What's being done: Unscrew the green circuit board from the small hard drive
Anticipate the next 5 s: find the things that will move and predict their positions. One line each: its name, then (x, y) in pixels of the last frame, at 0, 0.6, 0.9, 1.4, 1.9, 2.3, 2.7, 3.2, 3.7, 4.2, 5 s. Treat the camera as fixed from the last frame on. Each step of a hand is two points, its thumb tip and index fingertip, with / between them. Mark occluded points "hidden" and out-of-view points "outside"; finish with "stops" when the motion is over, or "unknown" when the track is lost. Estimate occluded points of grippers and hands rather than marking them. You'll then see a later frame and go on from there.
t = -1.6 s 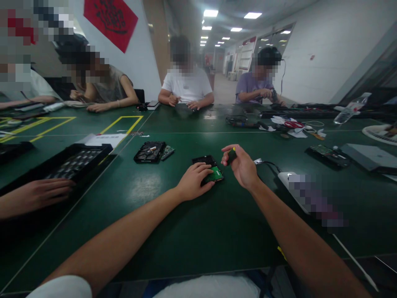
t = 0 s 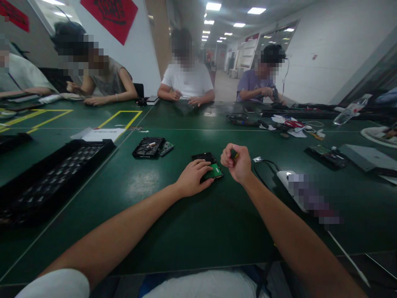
right hand: (232, 144)/(230, 155) (233, 141)/(230, 152) (240, 141)/(234, 152) (225, 145)/(222, 154) (226, 143)/(224, 153) (231, 141)/(221, 150) (227, 141)/(224, 151) (232, 141)/(225, 151) (237, 141)/(231, 155) (229, 140)/(229, 156) (227, 140)/(228, 157)

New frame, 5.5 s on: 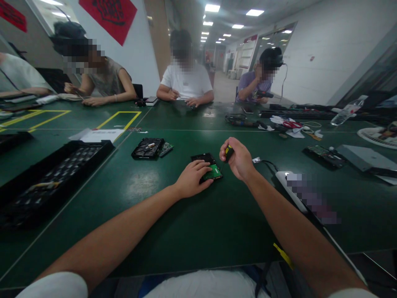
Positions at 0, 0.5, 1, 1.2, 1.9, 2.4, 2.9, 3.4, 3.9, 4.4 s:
right hand: (229, 137)/(226, 146) (225, 141)/(229, 151) (230, 136)/(230, 148) (236, 134)/(229, 146) (230, 136)/(226, 151) (226, 141)/(224, 156) (225, 140)/(222, 154) (227, 138)/(225, 154) (227, 140)/(230, 156) (235, 137)/(227, 152)

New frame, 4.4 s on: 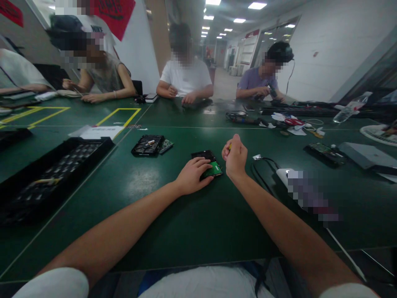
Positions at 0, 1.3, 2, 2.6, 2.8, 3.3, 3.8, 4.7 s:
right hand: (237, 134)/(228, 149) (225, 140)/(228, 156) (224, 140)/(225, 156) (229, 135)/(228, 143) (241, 132)/(231, 144) (224, 146)/(230, 144) (226, 149)/(229, 145) (223, 152)/(227, 144)

